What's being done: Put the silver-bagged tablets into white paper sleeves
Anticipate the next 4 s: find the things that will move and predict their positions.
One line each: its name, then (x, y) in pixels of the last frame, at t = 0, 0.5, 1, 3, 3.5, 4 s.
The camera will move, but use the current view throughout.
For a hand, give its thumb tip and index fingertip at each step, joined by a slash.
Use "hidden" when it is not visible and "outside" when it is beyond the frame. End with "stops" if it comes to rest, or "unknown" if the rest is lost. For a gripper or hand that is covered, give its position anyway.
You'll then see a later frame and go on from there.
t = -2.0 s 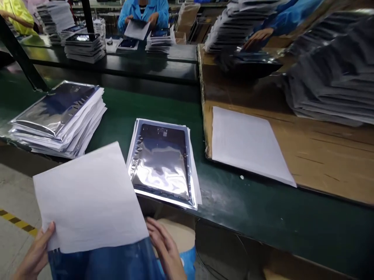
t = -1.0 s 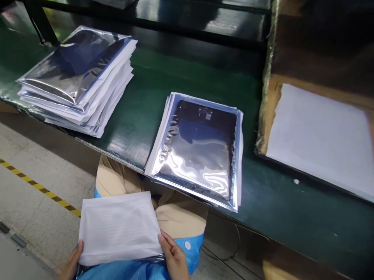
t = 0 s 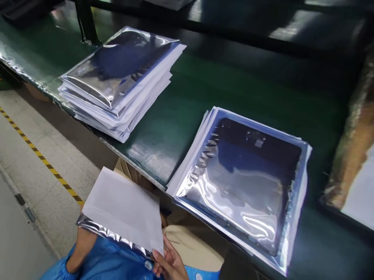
white paper sleeve: (126, 210) (132, 213) (132, 207) hidden outside outside
silver-bagged tablet: (116, 237) (128, 246) hidden hidden hidden hidden
right hand: (153, 247)/(157, 231) (161, 245)/(162, 230) (162, 236)/(159, 233) unknown

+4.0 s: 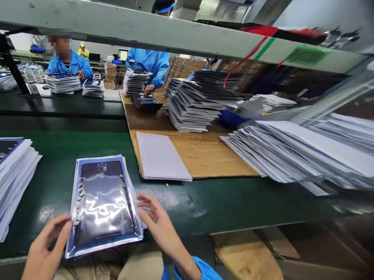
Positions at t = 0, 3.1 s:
silver-bagged tablet: (104, 204) (146, 240)
left hand: (74, 219)/(71, 212) (78, 243)/(73, 234)
right hand: (142, 207)/(142, 196) (168, 264)/(164, 242)

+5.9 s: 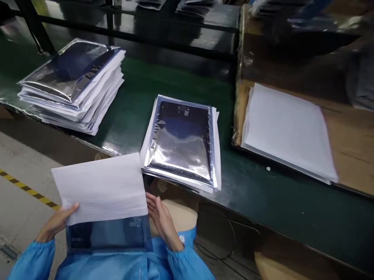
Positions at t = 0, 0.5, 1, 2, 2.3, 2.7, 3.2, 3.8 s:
silver-bagged tablet: hidden (117, 241) (115, 234) (116, 236) (123, 238) (121, 238) (127, 236) (134, 235)
white paper sleeve: hidden (113, 202) (112, 201) (111, 203) (115, 204) (116, 207) (114, 209) (113, 213)
right hand: (158, 197)/(145, 194) (149, 206)/(141, 203) (145, 206)/(141, 205) (141, 227)/(141, 224) (147, 230)/(148, 222) (146, 225)/(145, 216) (143, 186)/(141, 186) (146, 209)/(143, 205)

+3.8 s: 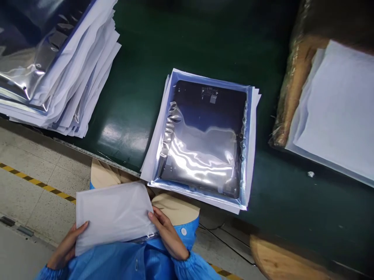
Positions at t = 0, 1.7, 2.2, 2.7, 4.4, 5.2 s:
white paper sleeve: (114, 216) hidden hidden outside stops
white paper sleeve: hidden hidden hidden hidden (199, 137) (215, 108)

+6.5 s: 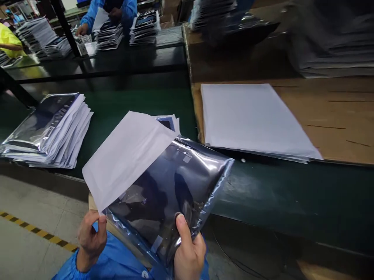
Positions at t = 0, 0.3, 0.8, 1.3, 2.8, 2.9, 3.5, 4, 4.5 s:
silver-bagged tablet: (167, 198) (162, 197) (105, 255) (115, 279) hidden hidden hidden hidden hidden
white paper sleeve: (127, 158) (115, 162) (79, 213) (105, 227) (102, 240) (102, 240) (107, 238) stops
left hand: (101, 218)/(102, 219) (92, 241)/(100, 238) (61, 242)/(64, 233) (85, 246)/(90, 243) (80, 268)/(89, 257) (81, 266)/(90, 258) (90, 255)/(91, 252) (91, 255)/(92, 254) (92, 251)/(93, 251)
right hand: (178, 213)/(170, 213) (149, 226)/(148, 220) (145, 234)/(142, 230) (136, 223)/(137, 215) (133, 248)/(133, 233) (135, 242)/(135, 236) (142, 249)/(145, 242) (140, 244)/(143, 236) (144, 235)/(140, 230)

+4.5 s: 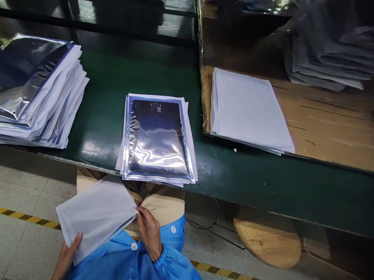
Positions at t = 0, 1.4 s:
white paper sleeve: (96, 218) (222, 133)
right hand: (138, 214)/(133, 210) (318, 202)/(274, 171)

